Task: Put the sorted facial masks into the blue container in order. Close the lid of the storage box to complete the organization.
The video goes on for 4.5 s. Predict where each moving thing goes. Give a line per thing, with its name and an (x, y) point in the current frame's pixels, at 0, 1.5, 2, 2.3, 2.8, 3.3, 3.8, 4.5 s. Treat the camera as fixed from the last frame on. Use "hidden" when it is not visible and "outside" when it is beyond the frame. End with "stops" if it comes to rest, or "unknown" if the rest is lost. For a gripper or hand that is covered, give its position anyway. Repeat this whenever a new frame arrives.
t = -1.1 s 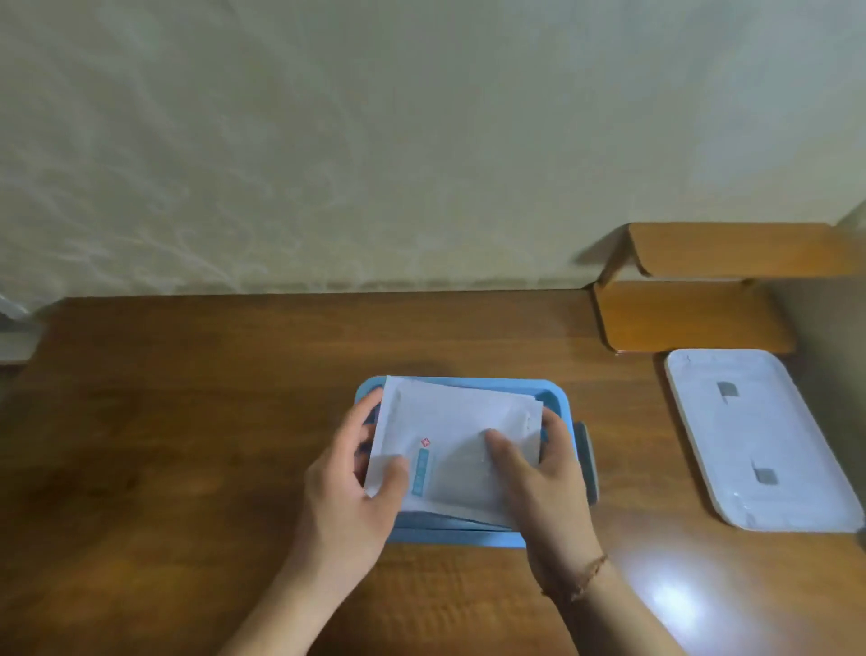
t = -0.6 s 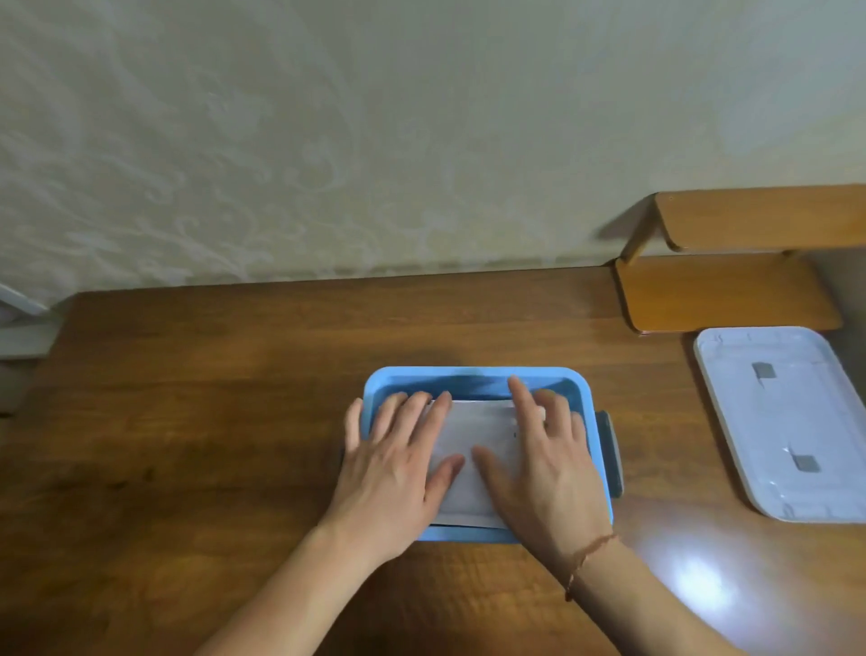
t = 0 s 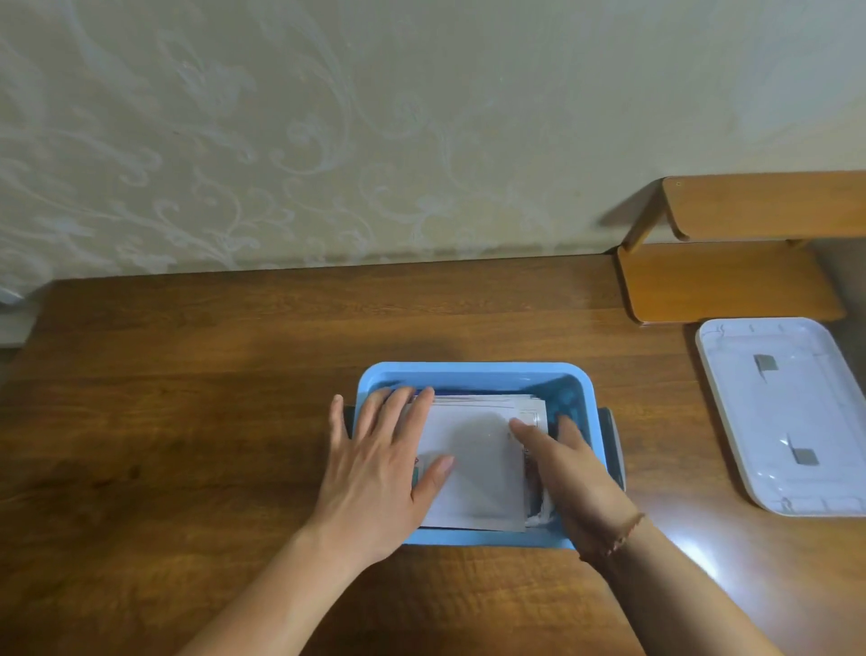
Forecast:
white box lid with gray handle: (792, 414) (792, 414) (702, 429) (635, 440) (491, 465) (474, 472) (474, 458) (462, 434)

